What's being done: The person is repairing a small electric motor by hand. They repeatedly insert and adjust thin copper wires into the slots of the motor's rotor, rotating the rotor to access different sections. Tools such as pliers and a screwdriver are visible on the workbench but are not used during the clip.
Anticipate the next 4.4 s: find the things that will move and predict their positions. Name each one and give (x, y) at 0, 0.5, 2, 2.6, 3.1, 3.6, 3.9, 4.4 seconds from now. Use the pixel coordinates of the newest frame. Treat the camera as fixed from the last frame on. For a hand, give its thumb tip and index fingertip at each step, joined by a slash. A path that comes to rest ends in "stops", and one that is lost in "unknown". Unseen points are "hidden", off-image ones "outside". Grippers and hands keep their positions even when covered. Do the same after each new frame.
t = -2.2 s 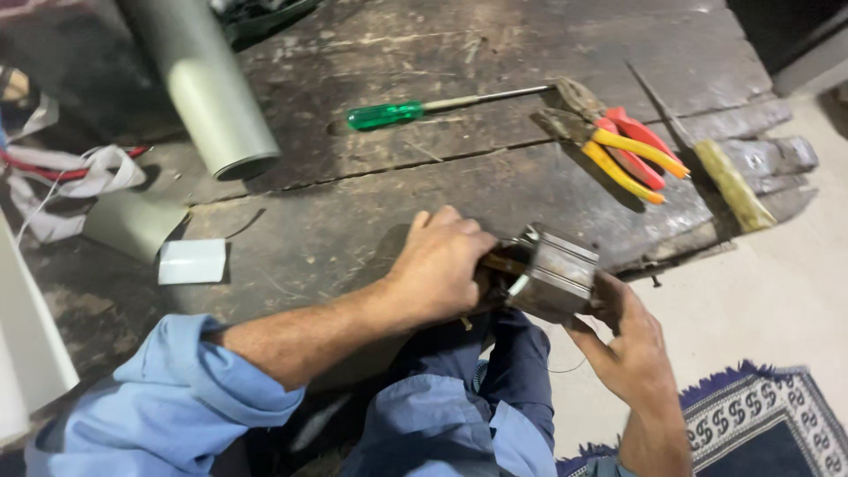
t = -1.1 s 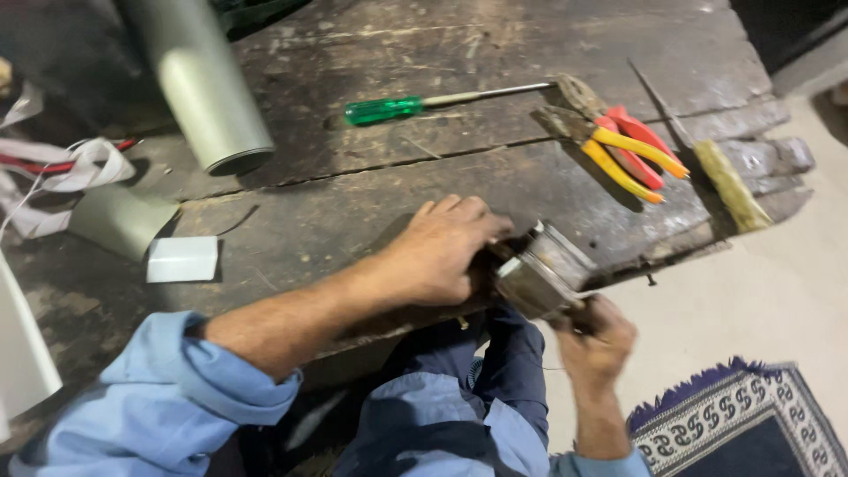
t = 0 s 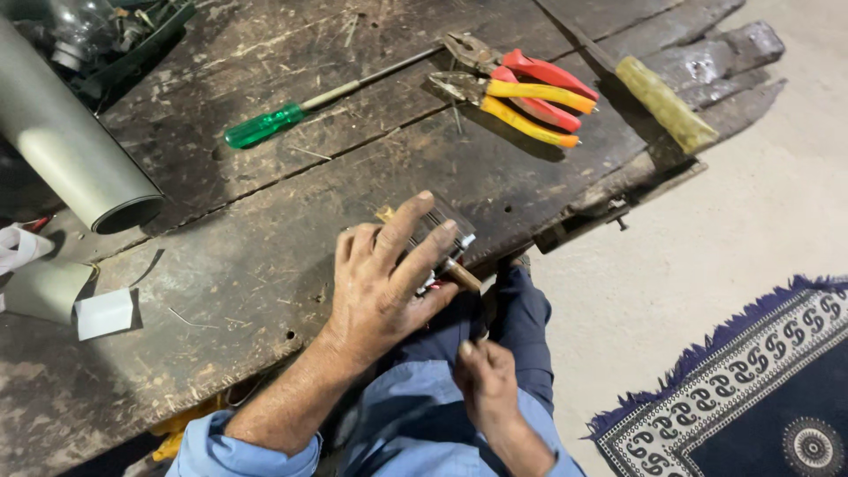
thin copper wire: (477, 331) (510, 368) (436, 304) (473, 305) (439, 301) (447, 288) (438, 295) (445, 296)
left hand: (445, 291)/(450, 229) (473, 358)/(501, 336) (396, 303)/(403, 289) (414, 193)/(420, 159) (434, 197)/(456, 173) (396, 189)/(400, 156) (383, 187)/(382, 154) (372, 188)/(378, 159)
right hand: (467, 349)/(482, 375) (520, 385)/(518, 390) (468, 332)/(471, 320) (477, 318)/(487, 317) (448, 319)/(457, 318) (463, 296)/(468, 290) (460, 284)/(460, 266) (472, 273)/(469, 258)

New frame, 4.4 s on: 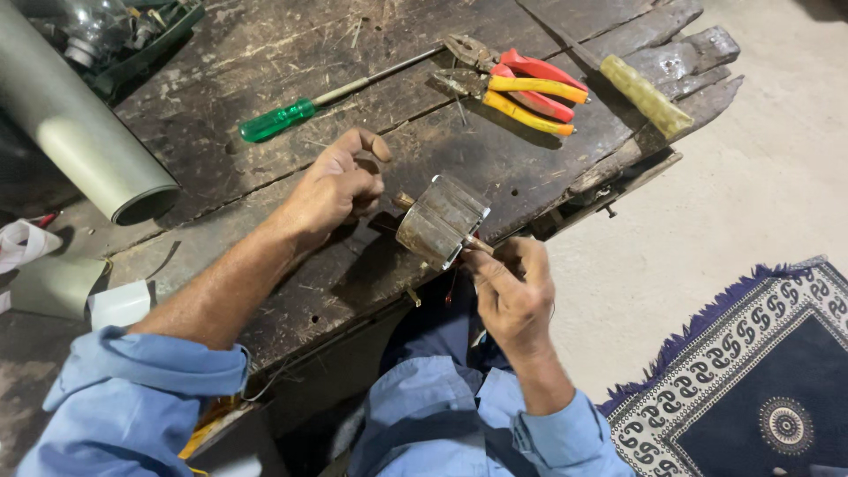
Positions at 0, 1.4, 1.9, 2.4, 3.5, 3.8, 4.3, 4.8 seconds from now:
metal motor core with wooden stick: (443, 221) (431, 221) (468, 243) (516, 246) (537, 250) (535, 249) (535, 255) (533, 260)
thin copper wire: (450, 285) (444, 289) (475, 303) (508, 317) (521, 316) (519, 315) (523, 314) (511, 315)
left hand: (375, 185)/(380, 157) (377, 217)/(395, 196) (392, 251)/(416, 220) (419, 262)/(433, 238) (449, 262)/(441, 242) (442, 278)/(446, 238) (438, 283)/(440, 259) (443, 272)/(445, 255)
right hand: (475, 262)/(473, 247) (534, 283)/(528, 275) (503, 276)/(505, 237) (544, 273)/(560, 236) (577, 279)/(587, 245) (578, 275)/(588, 240) (575, 278)/(585, 238) (571, 288)/(572, 247)

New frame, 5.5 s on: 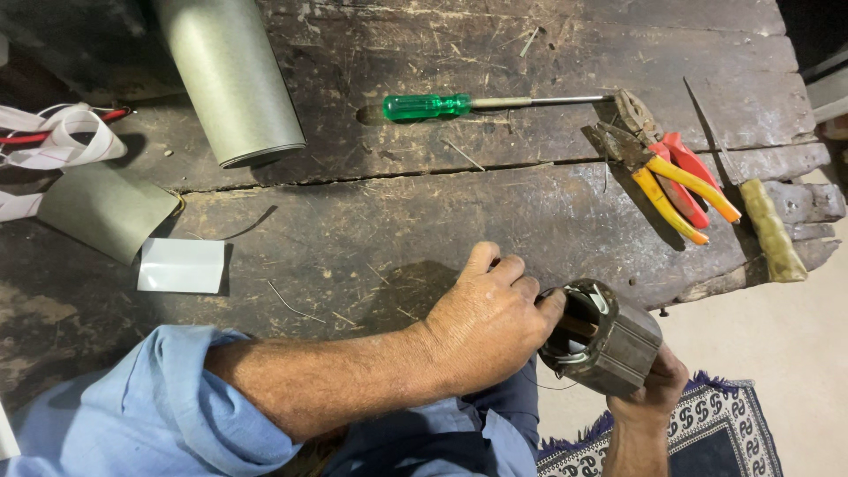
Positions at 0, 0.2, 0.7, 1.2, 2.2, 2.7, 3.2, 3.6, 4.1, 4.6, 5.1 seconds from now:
metal motor core with wooden stick: (602, 338) (601, 337) (601, 337) (602, 332) (598, 322) (599, 319) (534, 265) (528, 273) (535, 284) (543, 280) (534, 266)
thin copper wire: (558, 383) (558, 383) (560, 380) (564, 380) (573, 382) (577, 380) (534, 352) (500, 330) (497, 326) (494, 361) (495, 339)
left hand: (533, 320)/(551, 293) (536, 319)/(553, 289) (534, 321)/(557, 280) (531, 324)/(550, 282) (518, 318)/(532, 293) (515, 312)/(522, 300) (520, 334)/(567, 167) (519, 341)/(592, 250) (520, 326)/(578, 254) (517, 343)/(590, 249) (492, 331)/(572, 230)
right hand: (612, 366)/(627, 326) (619, 369)/(635, 326) (617, 367)/(631, 324) (619, 377)/(634, 318) (606, 344)/(632, 319) (606, 338)/(628, 321) (552, 309)/(567, 316) (562, 303)/(570, 312) (528, 327)/(524, 354) (532, 423)/(541, 449) (534, 346)/(577, 319)

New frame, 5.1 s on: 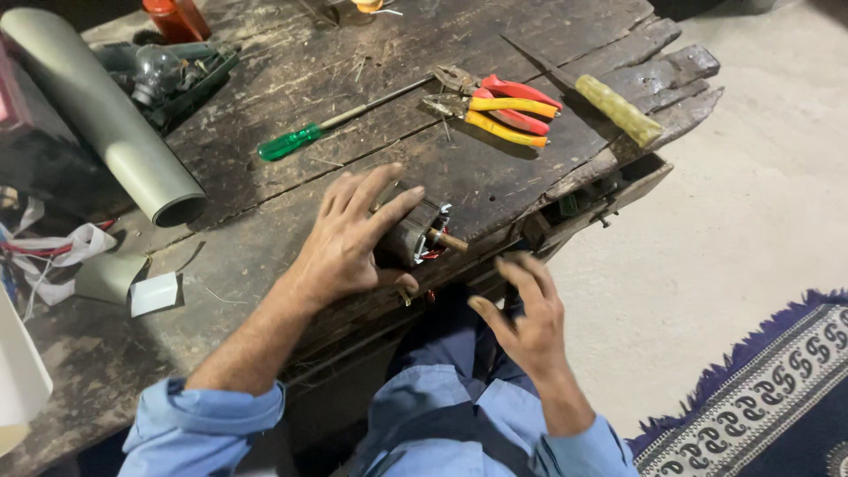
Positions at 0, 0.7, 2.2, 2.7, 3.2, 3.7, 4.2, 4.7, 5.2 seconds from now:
metal motor core with wooden stick: (413, 229) (380, 226) (411, 243) (418, 240) (428, 237) (413, 233) (429, 229) (504, 248) (518, 261)
thin copper wire: (464, 313) (395, 255) (434, 307) (513, 331) (591, 378) (569, 365) (536, 347) (478, 314) (494, 292)
left hand: (413, 294)/(420, 190) (370, 267)/(362, 194) (422, 288)/(403, 217) (421, 277)/(403, 204) (440, 283)/(415, 198) (416, 278)/(404, 176) (358, 258)/(328, 197) (426, 274)/(425, 232) (490, 306)/(483, 262)
right hand: (477, 301)/(501, 264) (405, 261)/(415, 218) (457, 325)/(477, 353) (635, 410)/(658, 435) (703, 407)/(708, 402) (459, 322)/(507, 234) (437, 270)/(432, 182) (526, 301)/(512, 196) (540, 315)/(524, 205)

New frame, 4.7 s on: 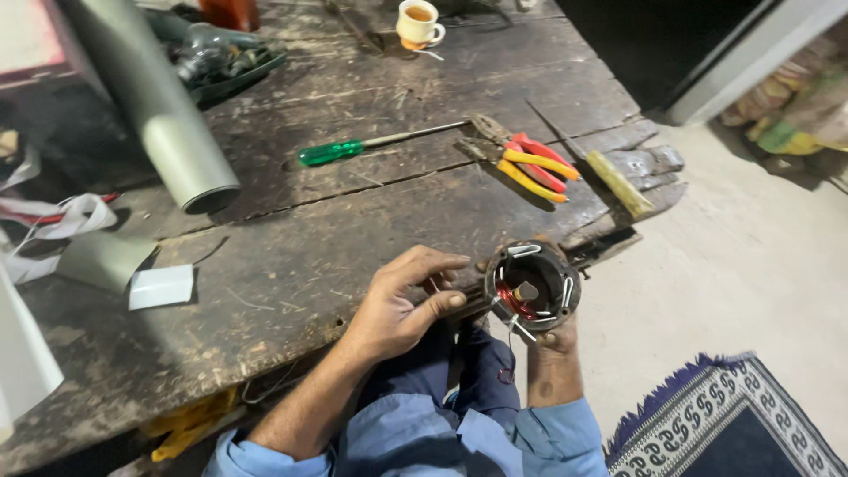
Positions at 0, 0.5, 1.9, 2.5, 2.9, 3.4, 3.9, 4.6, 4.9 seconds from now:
metal motor core with wooden stick: (531, 285) (541, 298) (437, 252) (438, 264) (439, 275) (443, 277) (433, 271) (430, 263) (430, 263)
thin copper wire: (510, 342) (528, 323) hidden (556, 373) (553, 358) (425, 342) (430, 347) (478, 372) (443, 313)
left hand: (463, 299)/(467, 261) (522, 335)/(522, 295) (370, 294)/(363, 265) (435, 301)/(467, 230) (431, 308)/(465, 246) (438, 311)/(465, 250) (433, 327)/(451, 241) (464, 376)/(463, 373) (424, 316)/(440, 328)
right hand: (541, 335)/(530, 241) (552, 348)/(537, 250) (485, 287)/(515, 250) (464, 295)/(464, 268) (458, 320)/(454, 302) (427, 379)/(423, 356) (451, 404)/(440, 382) (550, 376)/(554, 376) (465, 311)/(464, 305)

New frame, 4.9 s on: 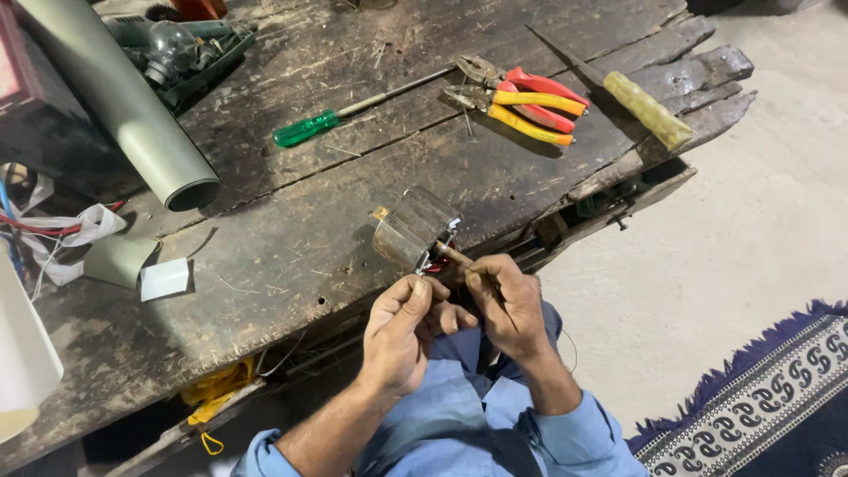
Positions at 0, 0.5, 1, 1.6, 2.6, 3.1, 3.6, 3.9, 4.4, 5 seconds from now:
metal motor core with wooden stick: (416, 231) (416, 231) (416, 231) (415, 231) (417, 235) (423, 238) (421, 237) (415, 230) (408, 233) (422, 247)
thin copper wire: (448, 281) (442, 289) (444, 295) (437, 290) (433, 284) (437, 291) (436, 292) (431, 286) (424, 297) hidden
left hand: (421, 286)/(442, 297) (415, 294)/(434, 296) (414, 297)/(421, 288) (394, 184)/(427, 180) (370, 199)/(368, 182) (375, 204)/(370, 190) (367, 223)/(366, 216) (370, 234)/(376, 205) (361, 233)/(381, 204) (375, 259)/(384, 231)
right hand: (476, 276)/(474, 270) (466, 307)/(459, 271) (455, 313)/(458, 301) (436, 304)/(445, 300) (446, 283)/(438, 263) (459, 273)/(451, 264) (458, 271)/(454, 267) (475, 263)/(472, 239) (498, 276)/(488, 259) (451, 294)/(467, 243)

